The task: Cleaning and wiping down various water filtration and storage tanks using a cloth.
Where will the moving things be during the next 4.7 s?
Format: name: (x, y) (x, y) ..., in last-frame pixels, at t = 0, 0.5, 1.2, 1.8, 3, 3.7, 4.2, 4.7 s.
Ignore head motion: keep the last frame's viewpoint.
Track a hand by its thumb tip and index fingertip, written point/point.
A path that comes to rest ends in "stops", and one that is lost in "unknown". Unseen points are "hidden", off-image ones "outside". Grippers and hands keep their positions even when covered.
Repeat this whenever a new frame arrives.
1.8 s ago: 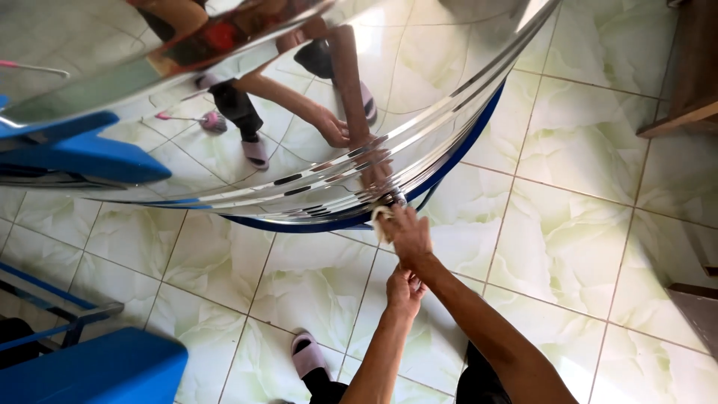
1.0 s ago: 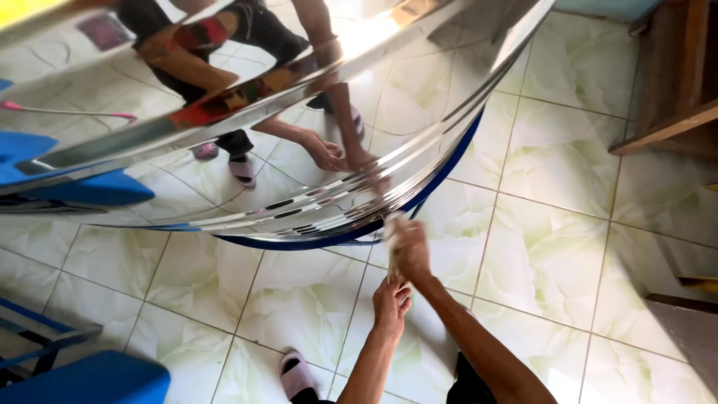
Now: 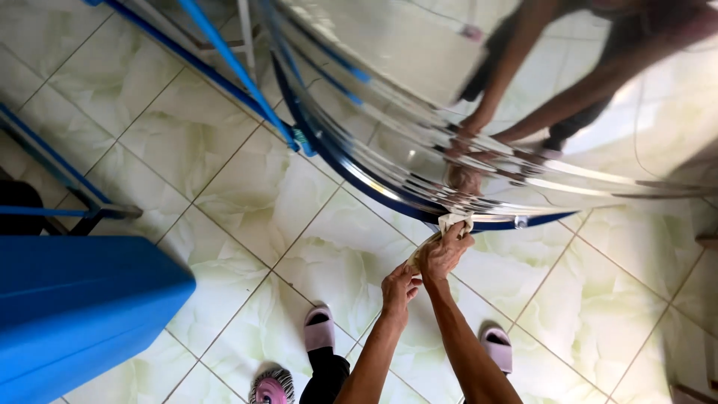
pale yellow cleaning cloth: (447, 229) (385, 209) (393, 197) (450, 256) outside (271, 242) (302, 186) hidden
left hand: (411, 268)/(417, 263) (397, 270)/(401, 269) (402, 255)/(408, 253) (442, 311)/(450, 312) outside (272, 269)/(283, 252) (269, 229)/(274, 214) outside
right hand: (443, 236)/(461, 219) (394, 216)/(387, 194) (396, 213)/(400, 182) (455, 269)/(460, 245) (415, 390)/(421, 365) (265, 232)/(273, 207) (305, 174)/(307, 156) unknown

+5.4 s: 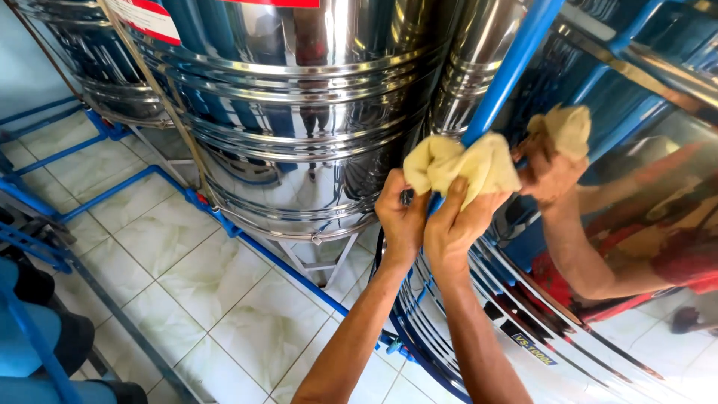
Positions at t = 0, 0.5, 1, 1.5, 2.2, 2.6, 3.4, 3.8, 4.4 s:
pale yellow cleaning cloth: (462, 166) (409, 253) (411, 290) (349, 202) (442, 76) outside (427, 150) (368, 175) (496, 224)
left hand: (427, 183)/(424, 179) (395, 260)/(391, 258) (369, 288)/(370, 279) (382, 255)/(364, 247) (467, 86)/(459, 38) outside (429, 165)/(436, 132) (421, 199)/(427, 165) (412, 177)/(423, 160)
right hand: (459, 178)/(484, 153) (409, 259)/(416, 252) (411, 285)/(415, 258) (425, 222)/(417, 185) (411, 160)/(421, 145) (399, 160)/(409, 152) (424, 176)/(433, 156) (444, 250)/(434, 247) (528, 224)/(531, 198)

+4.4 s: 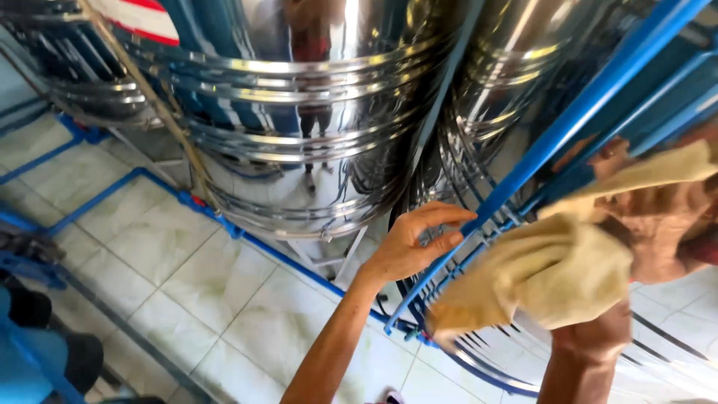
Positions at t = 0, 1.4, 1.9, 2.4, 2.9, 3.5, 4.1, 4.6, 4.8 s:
pale yellow cleaning cloth: (544, 273) (377, 249) (382, 272) (351, 337) (297, 340) (219, 289) (304, 246) (358, 230) (333, 234)
left hand: (464, 237)/(473, 215) (382, 262)/(364, 243) (379, 282)/(367, 262) (345, 345)/(339, 336) (275, 368)/(273, 365) (222, 276)/(228, 272) (289, 248)/(295, 245) (351, 237)/(352, 232) (333, 244)/(334, 239)
right hand: (580, 277)/(580, 246) (375, 252)/(380, 241) (380, 273)/(384, 277) (354, 330)/(348, 328) (309, 322)/(310, 333) (232, 292)/(224, 280) (293, 219)/(297, 215) (371, 215)/(383, 213) (345, 214)/(352, 208)

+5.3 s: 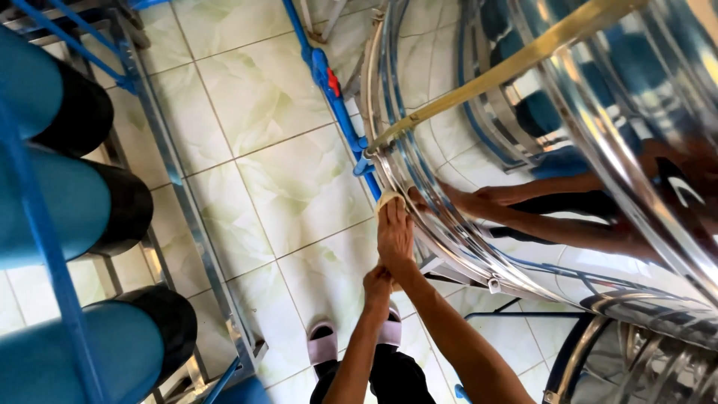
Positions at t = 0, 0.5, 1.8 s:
pale yellow cleaning cloth: (389, 203) (446, 217) (488, 254)
left hand: (393, 270)/(398, 269) (438, 276)/(441, 273) (486, 271)/(496, 259)
right hand: (384, 223)/(386, 203) (438, 236)/(445, 212) (511, 226)/(531, 212)

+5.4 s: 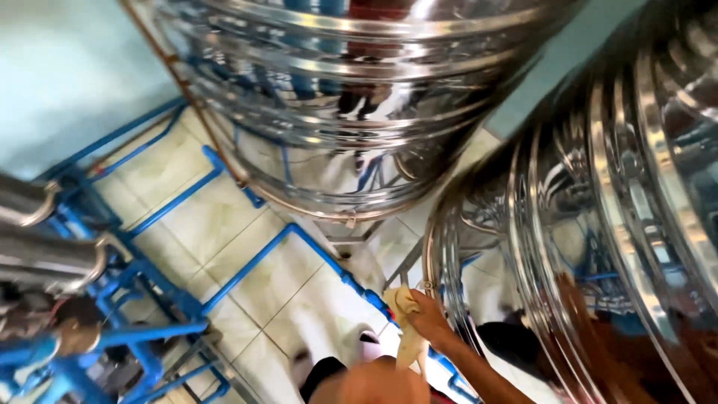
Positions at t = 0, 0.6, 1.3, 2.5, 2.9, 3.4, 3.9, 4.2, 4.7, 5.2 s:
pale yellow cleaning cloth: (407, 328) (432, 274) (484, 253) (440, 280) (492, 360) (411, 276) (357, 202) (341, 198) (279, 178) (217, 153)
left hand: (408, 365)/(413, 356) (415, 304)/(414, 299) (450, 281)/(457, 281) (427, 292)/(435, 292) (467, 350)/(476, 350) (400, 283)/(410, 280) (342, 237)/(347, 232) (316, 227)/(319, 220) (289, 198)/(262, 175) (180, 159)/(187, 152)
right hand: (409, 314)/(403, 296) (424, 280)/(438, 266) (477, 255)/(493, 246) (456, 275)/(478, 273) (506, 365)/(520, 370) (434, 264)/(441, 264) (374, 183)/(365, 177) (352, 170)/(345, 170) (271, 154)/(266, 152) (245, 147)/(246, 142)

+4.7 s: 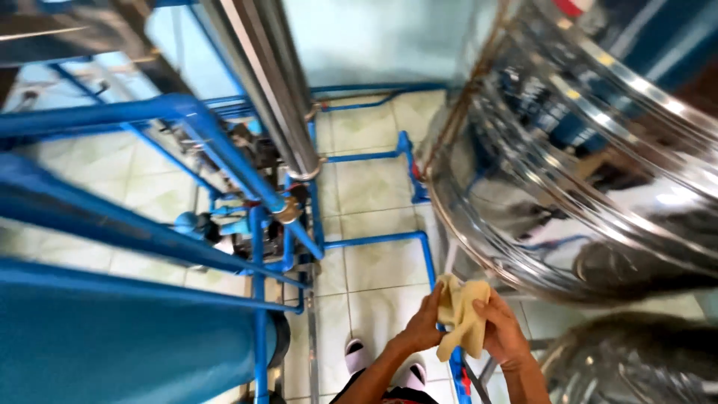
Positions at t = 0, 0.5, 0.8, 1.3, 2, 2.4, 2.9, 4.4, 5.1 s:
pale yellow cleaning cloth: (462, 314) (404, 234) (389, 203) (400, 163) (400, 81) (377, 179) (339, 206) (343, 312) (329, 300)
left hand: (453, 333)/(435, 282) (368, 228)/(377, 220) (370, 204)/(372, 189) (402, 185)/(391, 173) (396, 116)/(392, 116) (390, 193)/(378, 196) (366, 221)/(350, 218) (387, 339)/(386, 332) (346, 320)/(338, 311)
right hand: (480, 298)/(470, 284) (435, 243)/(436, 234) (404, 225)/(393, 193) (410, 142)/(395, 145) (395, 84)/(404, 54) (375, 174)/(371, 168) (340, 206)/(336, 199) (357, 321)/(339, 309) (326, 278)/(315, 285)

